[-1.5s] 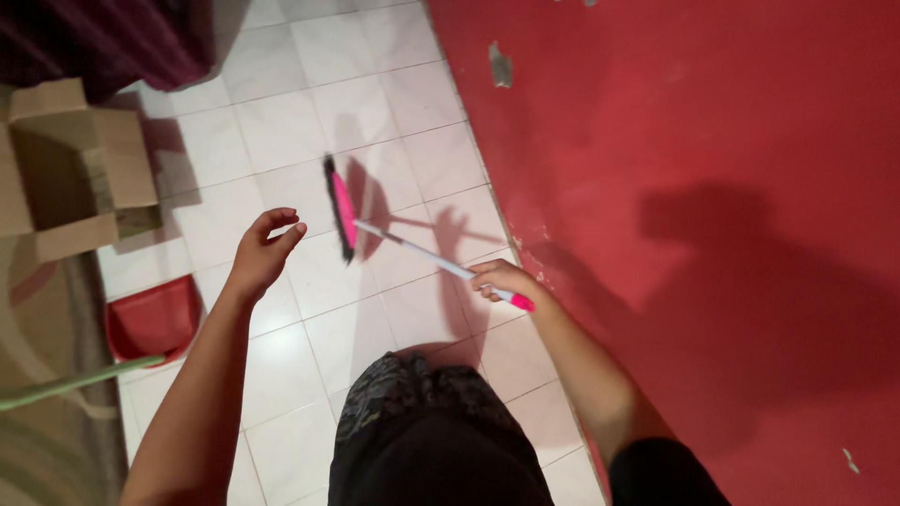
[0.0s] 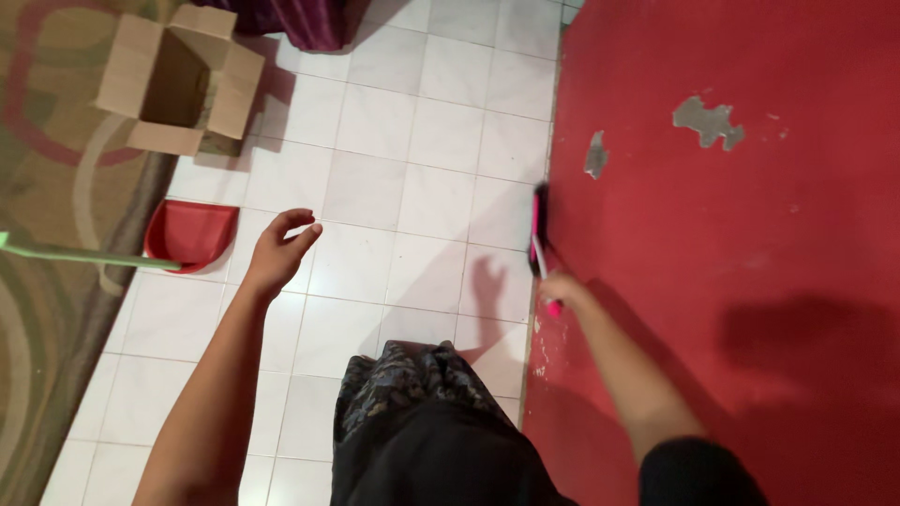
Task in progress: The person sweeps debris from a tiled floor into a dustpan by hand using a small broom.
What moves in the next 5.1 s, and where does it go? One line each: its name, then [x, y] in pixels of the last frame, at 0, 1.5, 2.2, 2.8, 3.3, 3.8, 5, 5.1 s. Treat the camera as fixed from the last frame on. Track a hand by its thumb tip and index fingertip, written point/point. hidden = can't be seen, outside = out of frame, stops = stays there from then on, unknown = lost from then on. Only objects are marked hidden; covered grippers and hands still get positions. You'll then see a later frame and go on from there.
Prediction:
pink broom with black bristles and gray handle: [540, 253] [440, 235] [569, 210] [424, 141] [559, 124] [442, 109] [441, 81] [418, 84]
left hand: [318, 227]/[311, 215] [353, 209]/[344, 197] [391, 142]/[383, 136] [347, 79]/[339, 77] [315, 78]/[308, 77] [322, 61]/[308, 64] [304, 122]/[286, 131] [295, 135]/[277, 145]
right hand: [534, 290]/[535, 294] [484, 277]/[482, 276] [567, 250]/[570, 254] [484, 177]/[477, 177] [563, 157]/[567, 160] [473, 138]/[478, 140] [468, 95]/[468, 96] [450, 90]/[451, 89]

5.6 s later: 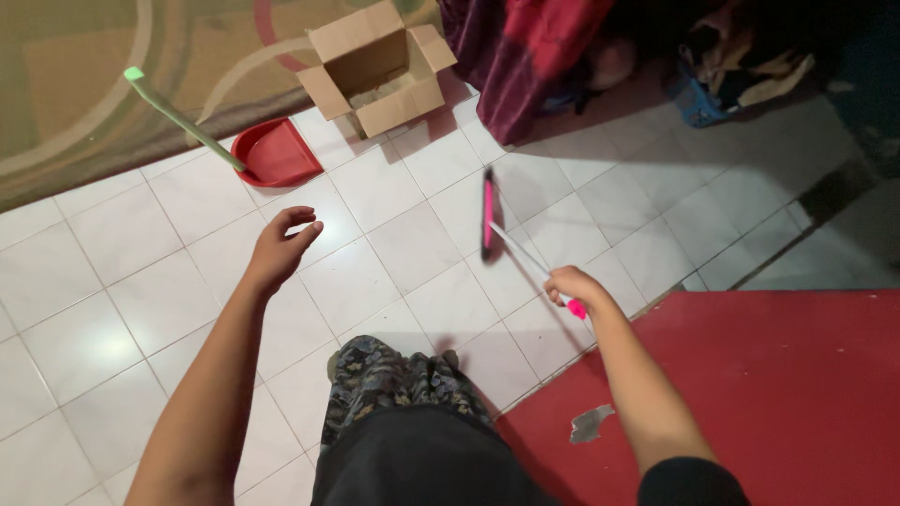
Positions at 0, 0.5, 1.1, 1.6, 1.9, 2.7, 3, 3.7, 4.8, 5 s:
pink broom with black bristles and gray handle: [519, 249] [416, 258] [282, 268] [258, 284] [340, 243] [450, 209] [413, 189] [377, 171] [304, 196] [297, 208]
red dustpan with long green handle: [274, 155] [274, 155] [274, 155] [274, 155] [274, 155] [274, 155] [274, 155] [274, 155] [262, 198] [271, 208]
left hand: [319, 225]/[310, 213] [213, 257]/[209, 247] [76, 290]/[77, 280] [31, 343]/[35, 332] [70, 322]/[75, 311] [143, 206]/[146, 197] [129, 173]/[129, 172] [153, 120]/[123, 117] [176, 168]/[172, 152] [184, 182]/[178, 170]
right hand: [544, 287]/[545, 287] [438, 280]/[438, 283] [337, 286]/[330, 279] [307, 289]/[306, 285] [367, 254]/[370, 253] [471, 244]/[473, 246] [424, 217]/[424, 219] [396, 209]/[396, 215] [318, 237]/[324, 235] [324, 248]/[328, 238]

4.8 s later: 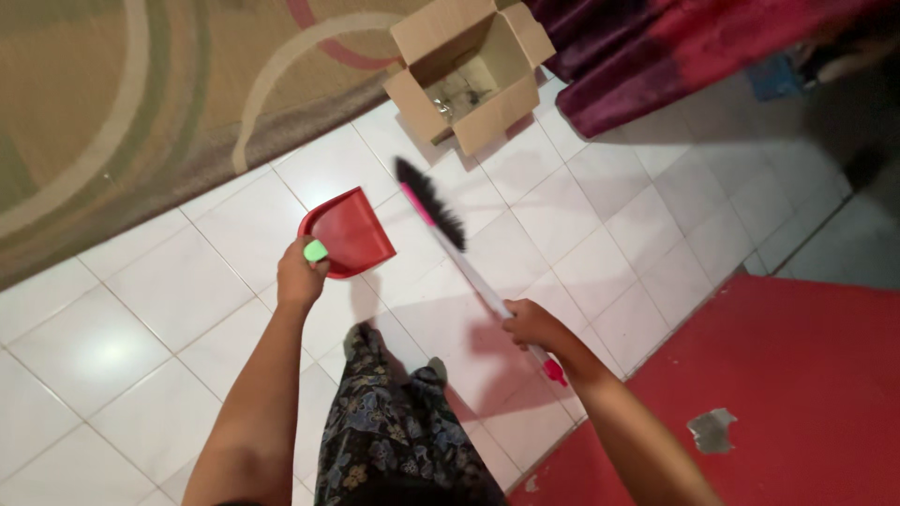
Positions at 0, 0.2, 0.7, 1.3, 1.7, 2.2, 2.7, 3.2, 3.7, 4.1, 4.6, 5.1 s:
pink broom with black bristles and gray handle: [467, 270] [473, 292] [565, 274] [443, 321] [456, 277] [383, 318] [385, 305] [403, 303] [380, 307] [284, 378] [294, 279] [232, 390]
red dustpan with long green handle: [346, 235] [358, 246] [358, 263] [354, 269] [311, 290] [301, 287] [299, 289] [295, 290] [260, 313] [232, 328] [212, 348] [219, 342]
left hand: [326, 260]/[314, 240] [340, 277]/[327, 263] [349, 308]/[335, 296] [332, 317]/[319, 303] [274, 344]/[255, 331] [255, 337]/[236, 325] [251, 345]/[232, 332] [232, 358]/[212, 348] [200, 399]/[176, 389] [178, 422]/[149, 416] [144, 446]/[119, 440] [144, 435]/[115, 433]
right hand: [504, 325]/[497, 314] [526, 344]/[512, 323] [597, 324]/[595, 318] [499, 366]/[487, 351] [519, 324]/[511, 299] [439, 356]/[431, 334] [438, 353]/[431, 327] [473, 357]/[465, 327] [428, 351]/[429, 343] [367, 402]/[358, 372] [354, 310]/[349, 292] [306, 388]/[300, 363]

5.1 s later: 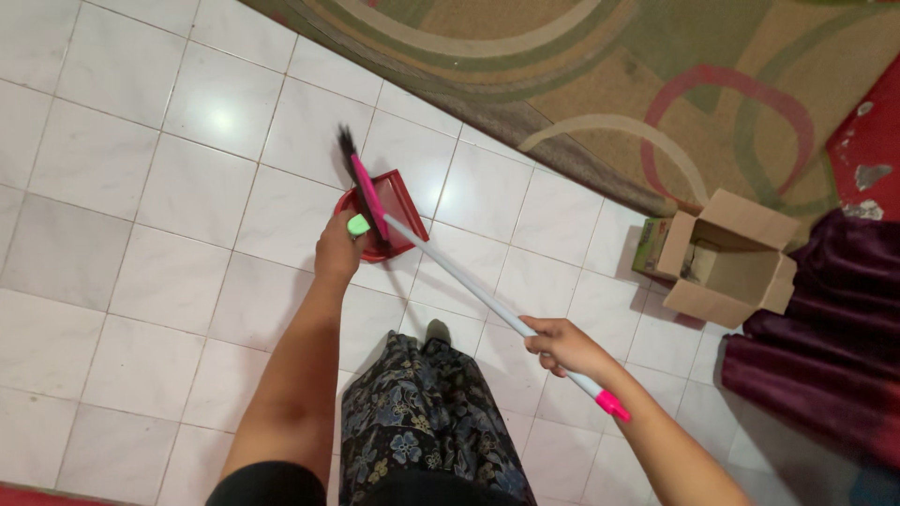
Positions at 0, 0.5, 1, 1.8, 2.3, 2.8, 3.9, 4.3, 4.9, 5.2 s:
pink broom with black bristles and gray handle: [467, 284] [487, 279] [481, 184] [322, 217] [350, 177] [288, 166] [281, 151] [372, 165] [370, 201] [535, 256]
red dustpan with long green handle: [382, 218] [377, 223] [290, 221] [230, 176] [219, 176] [172, 178] [147, 158] [216, 140] [268, 142] [371, 142]
left hand: [364, 238]/[353, 217] [351, 237]/[339, 220] [262, 233]/[244, 220] [215, 189]/[196, 169] [201, 198]/[186, 181] [146, 209]/[125, 195] [127, 184]/[103, 164] [202, 161]/[184, 144] [230, 154]/[215, 135] [322, 149]/[309, 123]
right hand: [529, 343]/[520, 319] [531, 332]/[526, 311] [534, 242]/[530, 215] [384, 259]/[384, 243] [391, 235]/[395, 211] [355, 209]/[358, 189] [352, 213]/[354, 187] [403, 214]/[407, 196] [429, 297]/[431, 263] [562, 384]/[568, 336]

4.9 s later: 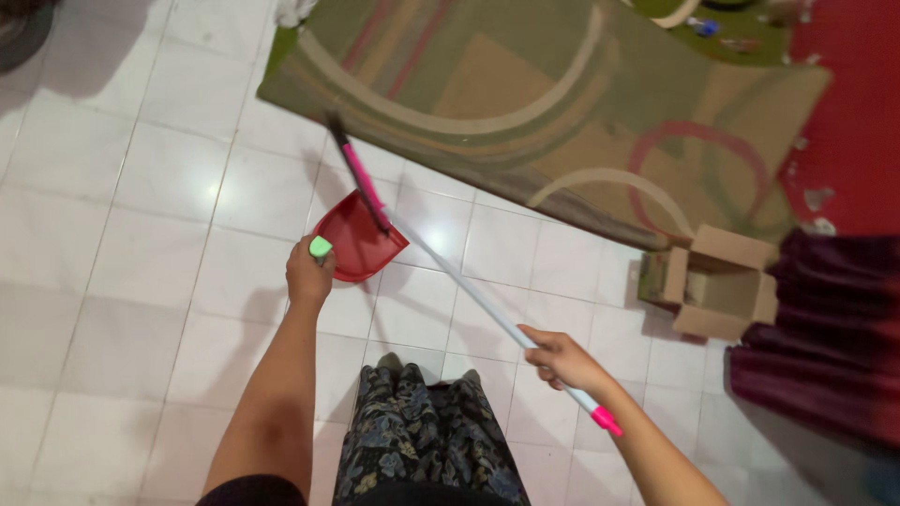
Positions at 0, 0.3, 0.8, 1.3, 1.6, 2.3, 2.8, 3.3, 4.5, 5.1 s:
pink broom with black bristles and gray handle: [463, 282] [603, 313] [829, 469] [880, 471] [886, 420] [873, 394] [878, 403] [872, 454] outside outside
red dustpan with long green handle: [359, 239] [457, 236] [682, 304] [862, 320] [897, 294] [881, 283] [876, 286] outside [724, 482] [631, 423]
left hand: [331, 253]/[317, 238] [421, 246]/[410, 227] [652, 260]/[652, 244] [822, 299]/[857, 292] [816, 312]/[848, 316] [783, 310]/[791, 323] [782, 315]/[789, 327] [821, 317]/[847, 333] [702, 448]/[722, 444] [613, 408]/[629, 402]
right hand: [527, 355]/[516, 326] [644, 412]/[636, 372] outside outside [852, 476]/[855, 463] [851, 448]/[850, 435] [844, 457]/[846, 447] outside/[841, 499] outside outside

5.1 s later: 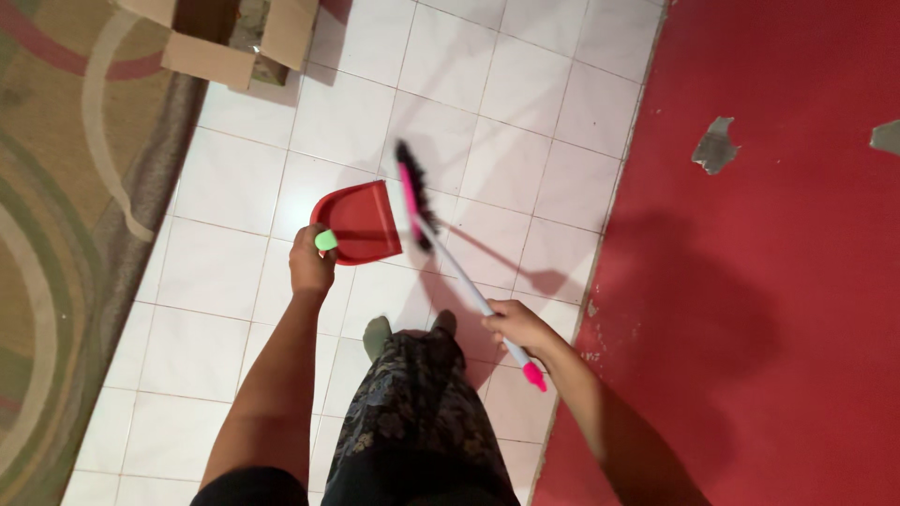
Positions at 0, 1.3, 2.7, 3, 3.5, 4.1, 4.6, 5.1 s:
pink broom with black bristles and gray handle: [457, 268] [503, 293] [546, 391] [472, 409] [505, 384] [374, 396] [378, 342] [303, 382]
red dustpan with long green handle: [356, 224] [382, 221] [449, 315] [412, 340] [328, 337] [291, 334] [221, 346] [173, 360]
left hand: [332, 250]/[325, 230] [353, 243]/[352, 224] [414, 334]/[416, 318] [384, 359]/[383, 341] [302, 368]/[298, 348] [265, 362]/[259, 345] [187, 381]/[171, 373] [159, 394]/[141, 380]
right hand: [486, 323]/[478, 313] [522, 385]/[520, 371] [537, 453]/[539, 434] [490, 464]/[484, 456] [517, 452]/[523, 429] [398, 459]/[396, 441] [413, 417]/[421, 390] [344, 435]/[346, 414]

